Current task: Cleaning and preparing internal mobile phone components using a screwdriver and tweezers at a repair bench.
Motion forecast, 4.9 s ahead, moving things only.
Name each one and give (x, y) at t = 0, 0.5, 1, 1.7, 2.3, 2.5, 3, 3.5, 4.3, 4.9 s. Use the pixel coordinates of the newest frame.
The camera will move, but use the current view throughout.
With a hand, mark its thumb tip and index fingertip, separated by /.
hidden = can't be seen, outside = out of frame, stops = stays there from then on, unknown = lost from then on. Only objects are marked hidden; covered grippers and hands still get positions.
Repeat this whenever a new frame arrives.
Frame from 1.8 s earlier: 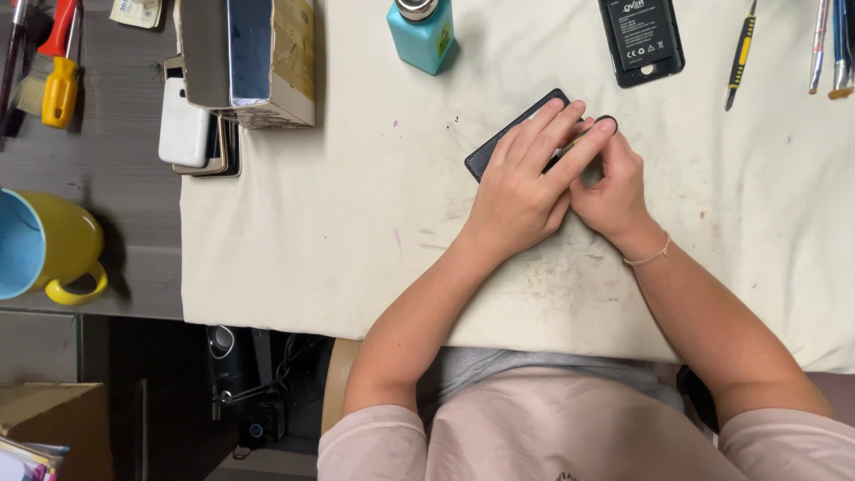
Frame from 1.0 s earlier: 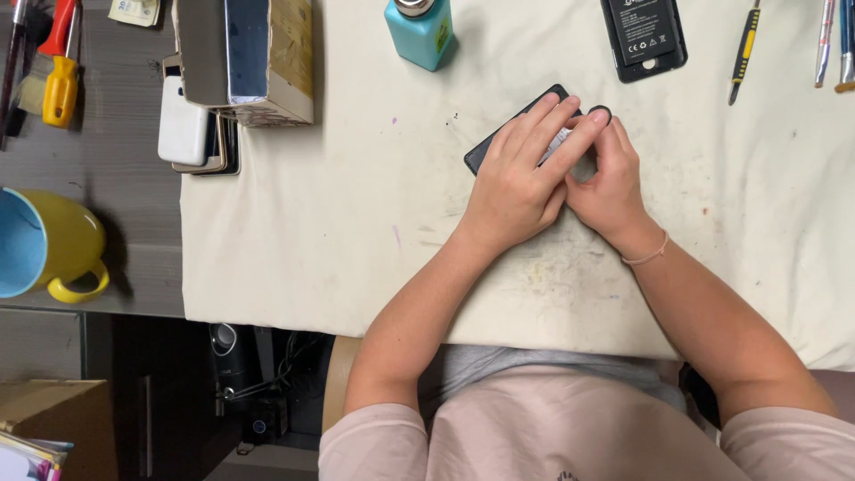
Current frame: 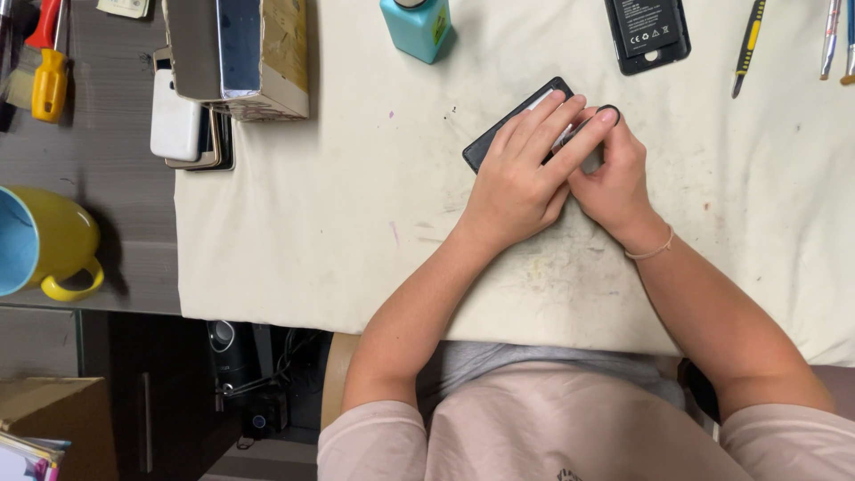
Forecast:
black and yellow precision screwdriver: (588, 128) (585, 127) (586, 126) (635, 115) (626, 117) (624, 120) (609, 128) (612, 127) (605, 123) (606, 131)
left hand: (566, 153)/(604, 120) (570, 152)/(603, 120) (570, 155)/(606, 120) (542, 153)/(551, 108) stops
right hand: (570, 146)/(576, 119) (573, 144)/(572, 129) (568, 143)/(576, 128) (600, 130)/(705, 87) (597, 129)/(706, 98) (600, 130)/(701, 100) (590, 138)/(664, 105) (591, 129)/(656, 111) (592, 127)/(653, 99) (597, 137)/(645, 110)

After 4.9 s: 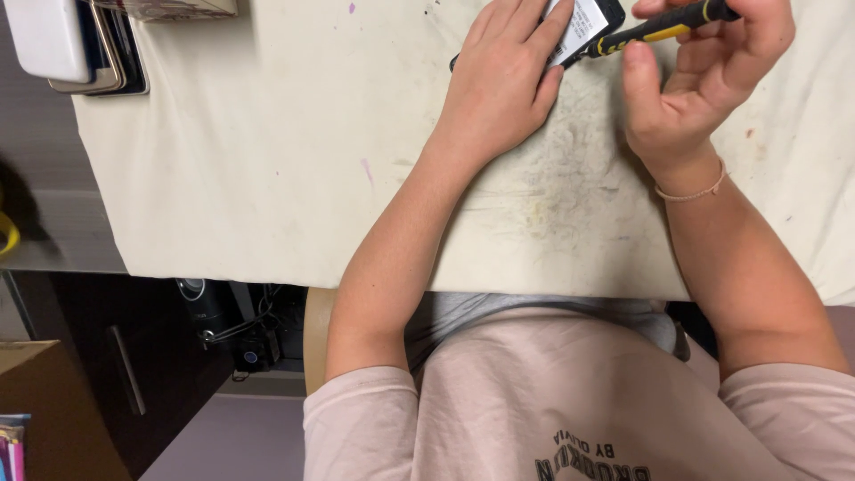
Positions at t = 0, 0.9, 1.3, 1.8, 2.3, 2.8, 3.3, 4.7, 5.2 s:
left hand: (553, 67)/outside (558, 72)/(570, 55) (559, 75)/(571, 22) (559, 75)/(571, 27) (559, 74)/(570, 26) (560, 74)/(580, 26) (557, 73)/(583, 45) (559, 74)/(575, 30) (556, 77)/(573, 30)
right hand: (640, 38)/outside (660, 23)/outside (660, 33)/outside (655, 51)/(720, 2) (635, 32)/outside (636, 33)/outside (635, 38)/outside (625, 40)/(726, 5) (634, 32)/outside

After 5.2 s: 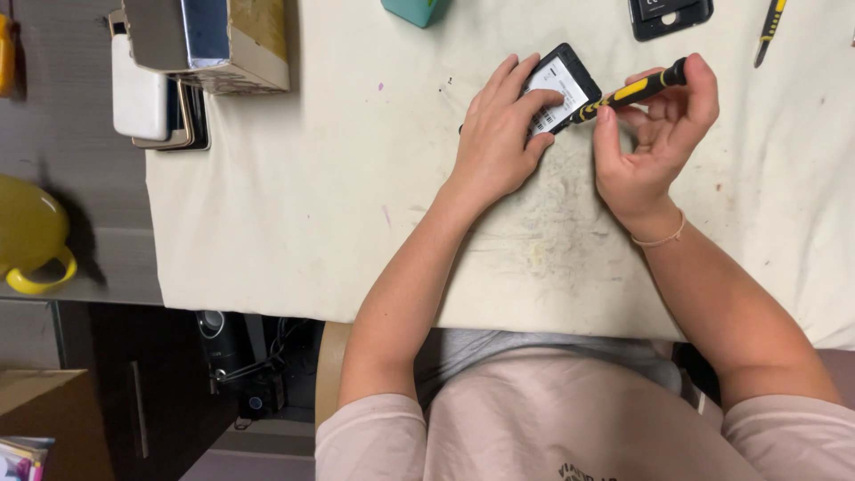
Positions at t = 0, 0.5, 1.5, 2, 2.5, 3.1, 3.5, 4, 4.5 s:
black and yellow precision screwdriver: (629, 94) (635, 93) (596, 105) (604, 123) (605, 119) (615, 104) (615, 105) (619, 101) (616, 107)
left hand: (546, 139)/(558, 103) (546, 140)/(557, 103) (545, 140)/(558, 105) (544, 140)/(557, 105) (545, 139)/(557, 105) (547, 136)/(570, 120) (544, 136)/(566, 126) (546, 136)/(554, 112) (547, 138)/(553, 113)
right hand: (605, 105)/(689, 61) (623, 106)/(715, 61) (596, 116)/(635, 76) (591, 127)/(647, 113) (593, 121)/(645, 103) (605, 107)/(668, 79) (604, 108)/(669, 80) (630, 107)/(673, 78) (617, 119)/(670, 84)

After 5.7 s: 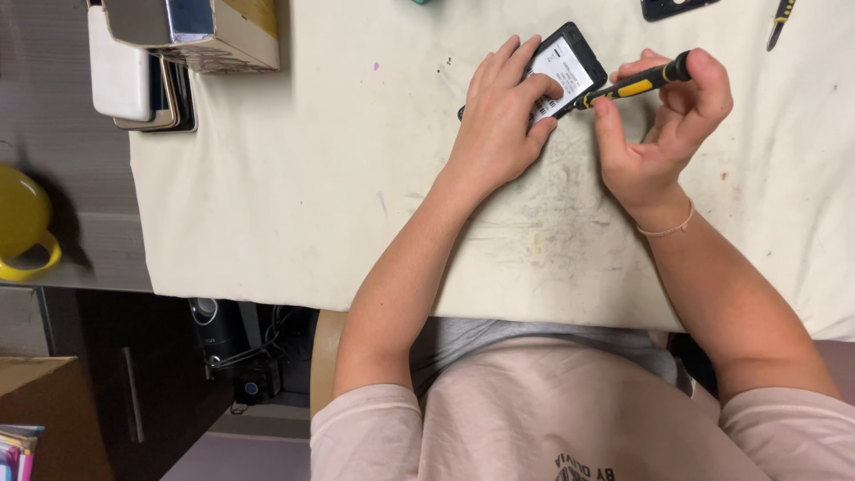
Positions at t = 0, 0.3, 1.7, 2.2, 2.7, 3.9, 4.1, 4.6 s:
opened black phone with white label: (537, 86) (537, 86) (537, 105) (538, 107) (540, 109) (547, 97) (545, 92) (546, 88)
black and yellow precision screwdriver: (632, 86) (686, 58) (704, 95) stops
black curved tweezers: hidden hidden hidden hidden outside (667, 99) stops
left hand: (549, 123)/(556, 98) (550, 122)/(555, 100) (565, 128)/(538, 77) (566, 130)/(538, 79) (567, 132)/(543, 82) (574, 141)/(547, 53) (583, 122)/(535, 47) (596, 149)/(563, 53)
right hand: (614, 93)/(693, 61) (668, 73)/(723, 14) unknown

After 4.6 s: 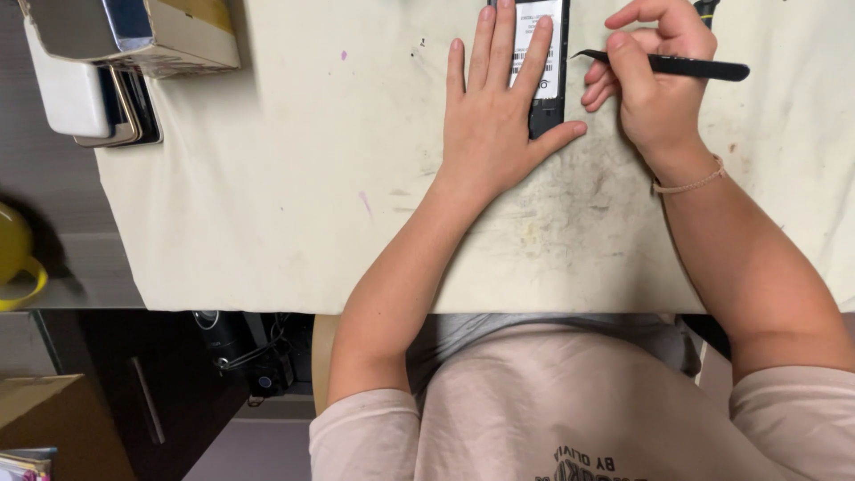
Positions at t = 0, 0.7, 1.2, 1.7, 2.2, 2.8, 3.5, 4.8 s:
black curved tweezers: (663, 64) (659, 42) (659, 35) (661, 42) (660, 40) (651, 19) (592, 37) (582, 43)
right hand: (617, 30)/(613, 25) (614, 13)/(602, 48) (601, 7)/(600, 17) (603, 20)/(596, 45) (601, 19)/(594, 47) (600, 19)/(590, 61) (600, 5)/(601, 43) (589, 14)/(588, 67)

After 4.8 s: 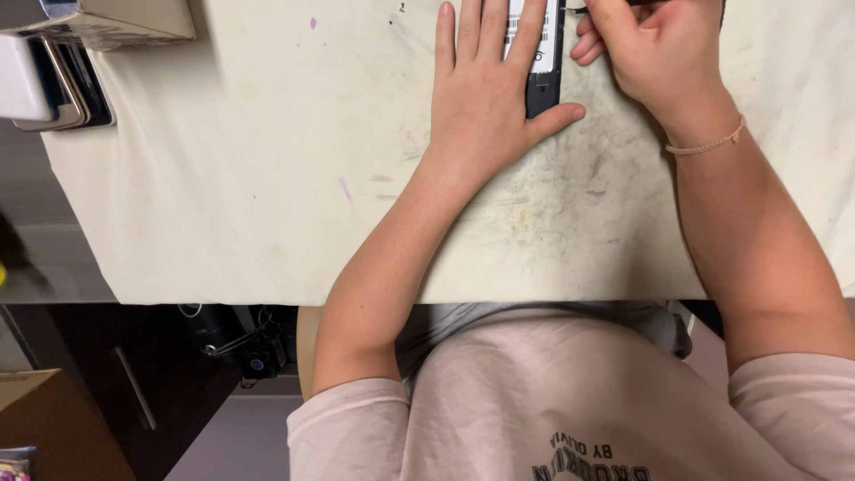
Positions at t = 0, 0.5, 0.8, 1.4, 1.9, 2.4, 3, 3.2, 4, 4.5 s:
right hand: outside/(587, 37) outside/(595, 15) outside/(591, 16) outside/(592, 5) outside/(594, 8) outside/(586, 34) outside/(595, 16) outside/(603, 13) outside/(589, 15) outside/(586, 19)

